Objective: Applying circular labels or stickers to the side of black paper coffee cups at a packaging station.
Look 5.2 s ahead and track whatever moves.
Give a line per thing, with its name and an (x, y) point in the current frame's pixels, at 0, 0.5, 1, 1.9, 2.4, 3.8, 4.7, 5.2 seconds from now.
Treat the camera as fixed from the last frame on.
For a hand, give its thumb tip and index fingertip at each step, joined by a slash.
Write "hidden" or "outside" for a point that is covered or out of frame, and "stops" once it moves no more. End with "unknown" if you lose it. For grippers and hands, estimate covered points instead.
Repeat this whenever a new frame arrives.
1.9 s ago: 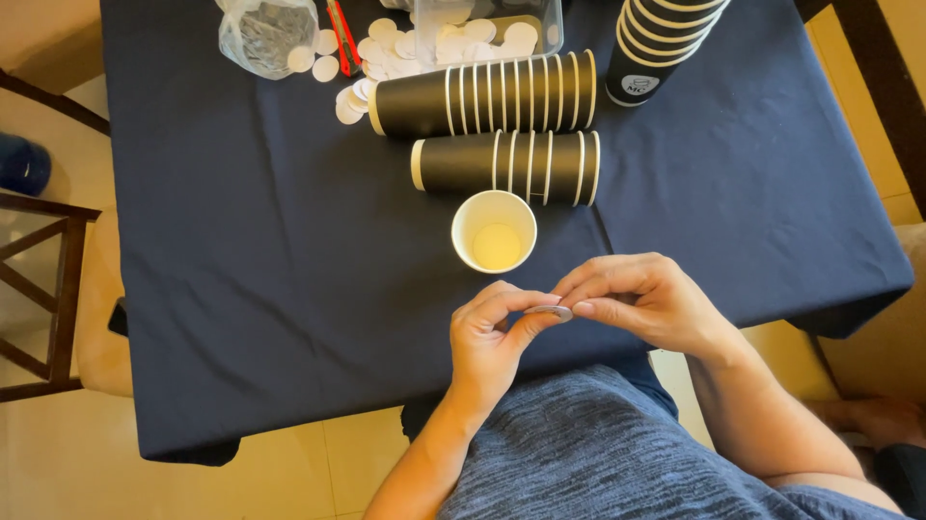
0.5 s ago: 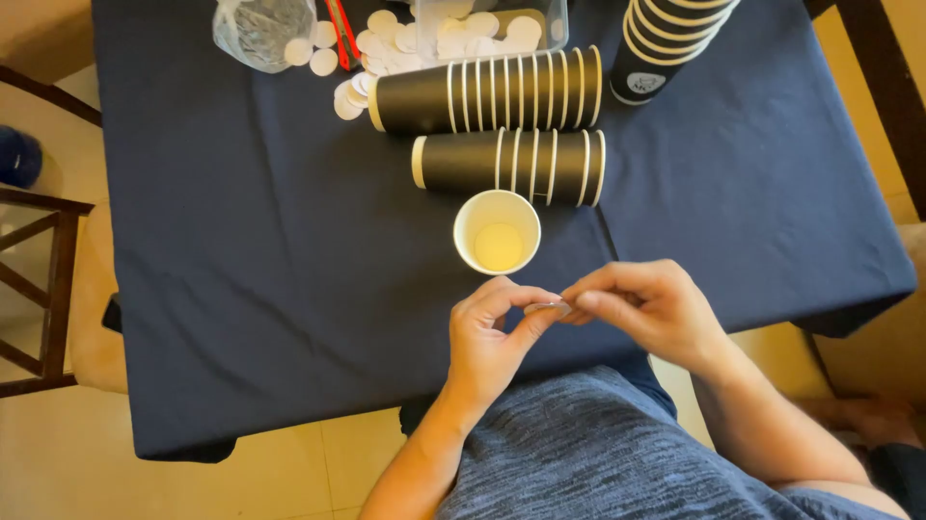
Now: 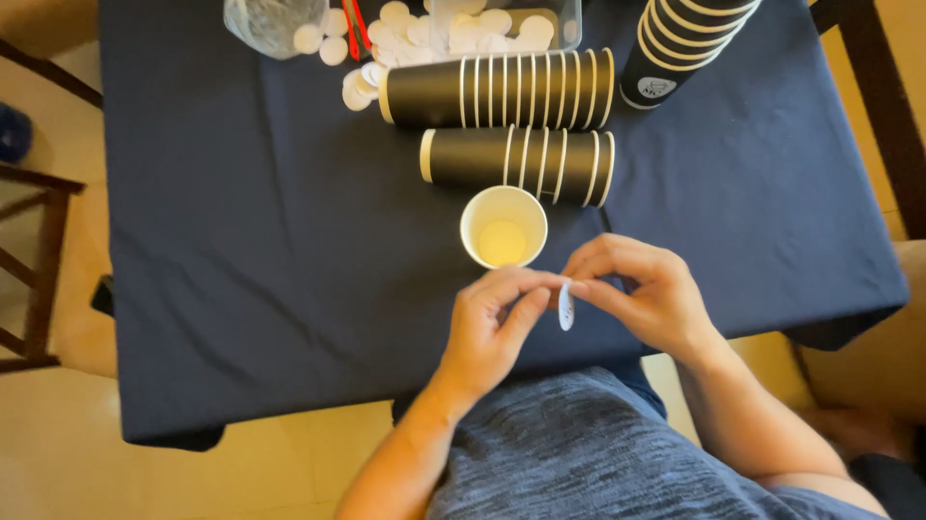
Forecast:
black paper cup: (503, 230) (503, 230) (503, 230) (509, 254) (545, 270) (564, 286) (558, 252) (550, 281)
round white logo sticker: (566, 305) (584, 221) (608, 216) (613, 245) (620, 147) (680, 119) (699, 105) (644, 113)
round white sticker backing: (556, 289) (491, 175) (373, 78) stops
left hand: (555, 294)/(566, 283) (461, 161)/(469, 169) (357, 43)/(371, 39) (525, 273)/(514, 220) (565, 288)/(508, 221) (570, 329)/(545, 234) (594, 303)/(504, 232) (551, 320)/(535, 242)
right hand: (567, 289)/(572, 291) (596, 207)/(602, 215) (628, 213)/(628, 219) (628, 239)/(621, 248) (581, 272)/(629, 169) (575, 305)/(671, 143) (537, 262)/(675, 145) (580, 281)/(637, 137)

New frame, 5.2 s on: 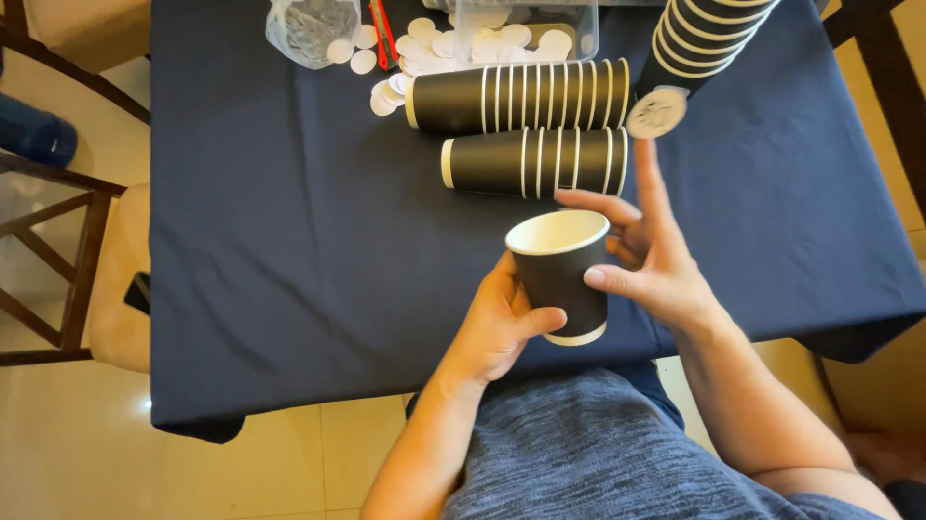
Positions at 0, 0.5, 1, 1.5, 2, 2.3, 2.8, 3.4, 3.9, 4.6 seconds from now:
black paper cup: (564, 274) (552, 260) (537, 248) (537, 249) (530, 247) (531, 248) (532, 247) (531, 241) (540, 245) (543, 259)
round white logo sticker: (657, 113) (687, 105) (568, 270) (557, 267) (548, 263) (548, 265) (547, 263) (547, 259) (553, 270) (551, 279)
left hand: (565, 312)/(550, 240) (549, 283)/(506, 203) (533, 258)/(475, 183) (524, 253)/(483, 191) (513, 249)/(479, 192) (511, 246)/(481, 191) (514, 251)/(481, 189) (550, 258)/(481, 184) (555, 268)/(485, 193) (509, 252)/(501, 201)
right hand: (594, 273)/(650, 137) (604, 262)/(670, 144) (582, 260)/(585, 266) (574, 257)/(577, 262) (570, 254)/(572, 258) (568, 255)/(571, 260) (568, 253)/(571, 256) (568, 250)/(573, 258) (552, 252)/(585, 247) (555, 287)/(567, 195)

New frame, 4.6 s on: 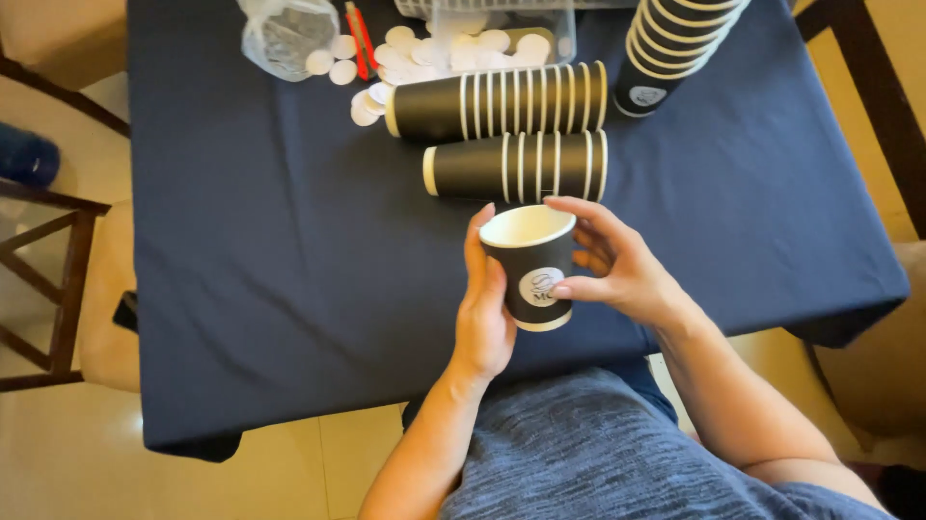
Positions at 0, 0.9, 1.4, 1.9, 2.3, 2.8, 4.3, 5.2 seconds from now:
black paper cup: (532, 266) (535, 273) (530, 280) (541, 262) (628, 165) outside outside outside
round white logo sticker: (541, 286) (544, 286) (541, 297) (558, 285) (630, 158) outside hidden hidden
black paper cup: (464, 169) (464, 169) (464, 169) (464, 169) (464, 169) (464, 169) (394, 201) (526, 239)
short stack of black paper cups: (522, 168) (522, 168) (522, 168) (522, 168) (522, 168) (522, 168) (506, 184) (492, 170)
left hand: (498, 261)/(489, 210) (491, 259)/(494, 211) (486, 270)/(479, 214) (586, 313)/(479, 211) (554, 300)/(498, 213) (502, 275)/(514, 252) (420, 242)/(404, 167) (547, 281)/(501, 206)
right hand: (545, 293)/(554, 201) (537, 327)/(541, 210) (563, 273)/(545, 204) (561, 250)/(553, 218) (627, 197)/(667, 80) outside (528, 220)/(498, 148) (500, 74)/(522, 61)

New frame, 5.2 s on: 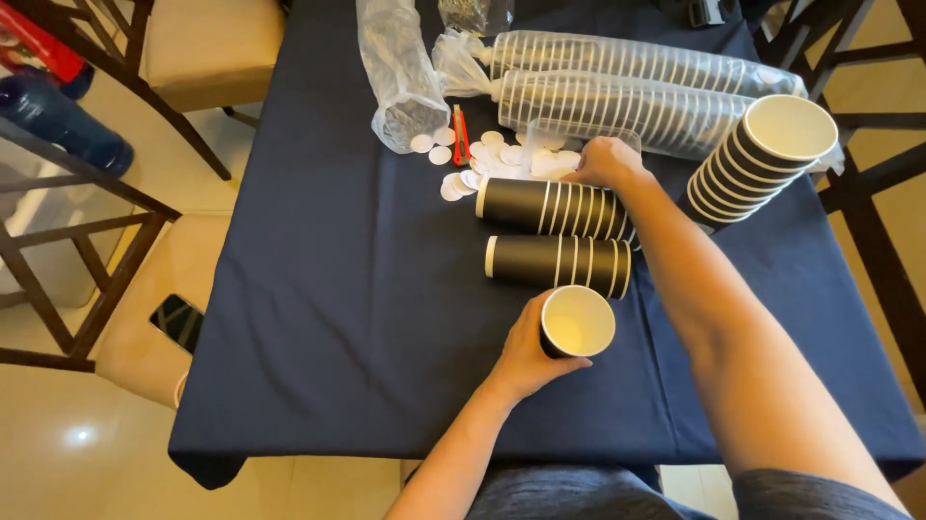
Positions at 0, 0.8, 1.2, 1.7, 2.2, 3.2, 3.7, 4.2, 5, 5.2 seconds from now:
round white logo sticker: hidden (578, 158) (583, 167) (591, 173) (609, 237) (591, 359) (584, 374) (584, 383) stops
round white sticker backing: hidden (578, 158) (583, 167) (591, 173) (609, 237) hidden hidden hidden hidden hidden
left hand: (589, 365)/(555, 290) (586, 367)/(539, 276) (553, 341)/(523, 271) (530, 346)/(523, 278) (513, 314)/(509, 280) (603, 370)/(569, 332) (603, 375)/(595, 352) (602, 382)/(598, 355) (605, 386)/(601, 364) (601, 384)/(600, 365)
right hand: (560, 180)/(579, 174) (590, 173)/(581, 159) (588, 155)/(594, 168) (597, 163)/(598, 170) (629, 224)/(630, 234) (595, 346)/(592, 340) (600, 378)/(604, 340) (606, 391)/(601, 329) stops

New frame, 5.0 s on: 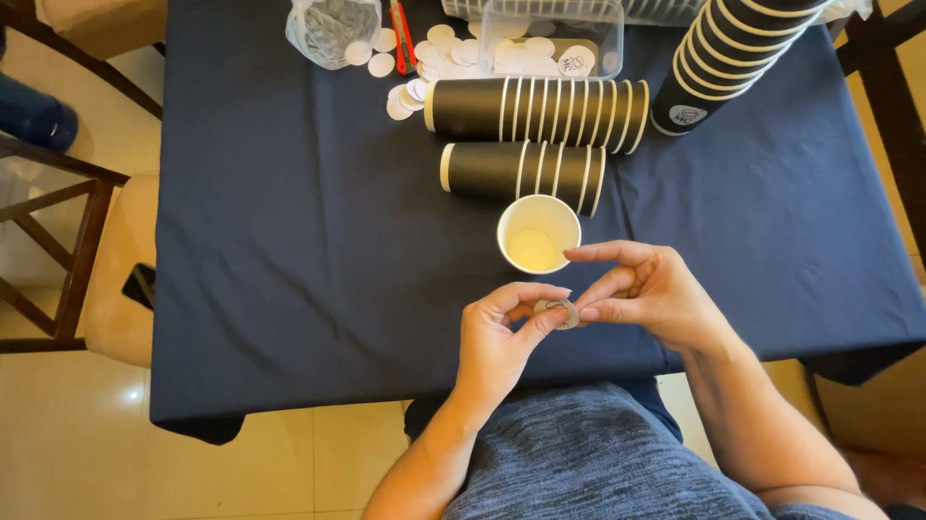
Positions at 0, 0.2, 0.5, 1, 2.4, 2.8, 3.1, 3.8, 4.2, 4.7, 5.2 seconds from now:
round white logo sticker: (557, 313) (555, 314) (556, 314) (559, 317) (561, 321) (568, 329) (572, 336) (571, 332) stops
left hand: (576, 313)/(571, 288) (572, 310)/(569, 291) (571, 311)/(568, 293) (575, 312)/(575, 298) (576, 313)/(577, 305) (579, 322)/(583, 319) (583, 335)/(592, 321) (583, 333)/(590, 321) (584, 330)/(588, 313) stops
right hand: (578, 322)/(567, 254) (578, 322)/(570, 255) (579, 321)/(575, 251) (586, 325)/(582, 236) (588, 326)/(577, 239) (591, 337)/(570, 251) (593, 341)/(561, 266) (591, 337)/(568, 252) (592, 334)/(577, 242) stops

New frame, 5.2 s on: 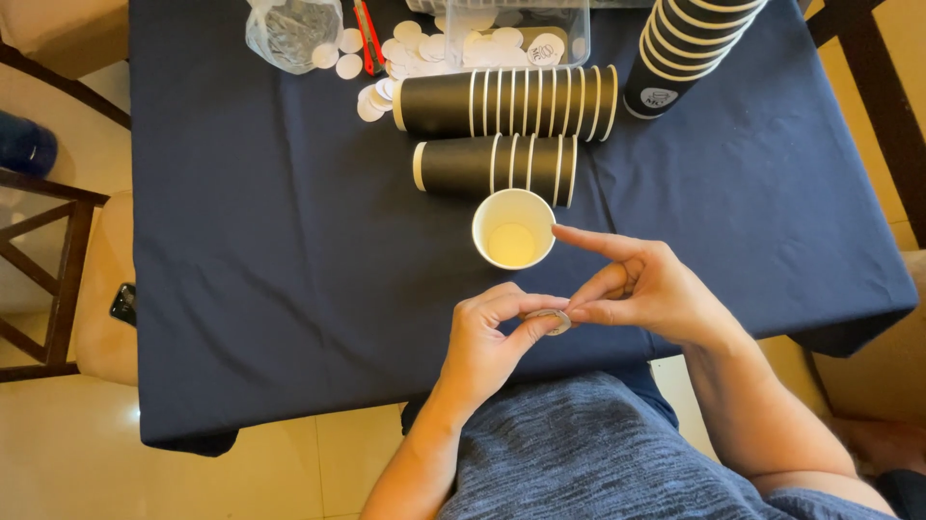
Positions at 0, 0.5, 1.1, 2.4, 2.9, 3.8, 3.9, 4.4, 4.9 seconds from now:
black paper cup: (512, 230) (512, 230) (512, 230) (512, 230) (512, 230) (515, 234) (521, 237) (517, 273) (543, 272)
round white logo sticker: (550, 321) (553, 322) (561, 320) (542, 255) (597, 232) (594, 235) (594, 233) (594, 266) (655, 274)
round white sticker backing: hidden hidden (558, 318) (529, 261) (374, 85) stops
left hand: (564, 318)/(566, 301) (565, 321)/(570, 303) (572, 321)/(574, 306) (512, 251)/(511, 254) (349, 90)/(354, 86) (559, 275)/(456, 216) (550, 268)/(480, 215) (528, 299)/(526, 252) (561, 304)/(505, 233)
right hand: (574, 322)/(557, 230) (573, 324)/(556, 231) (573, 317)/(561, 255) (557, 244)/(563, 248) (621, 229)/(621, 232) (613, 229)/(614, 235) (619, 231)/(620, 236) (607, 270)/(615, 258) (671, 275)/(670, 270)

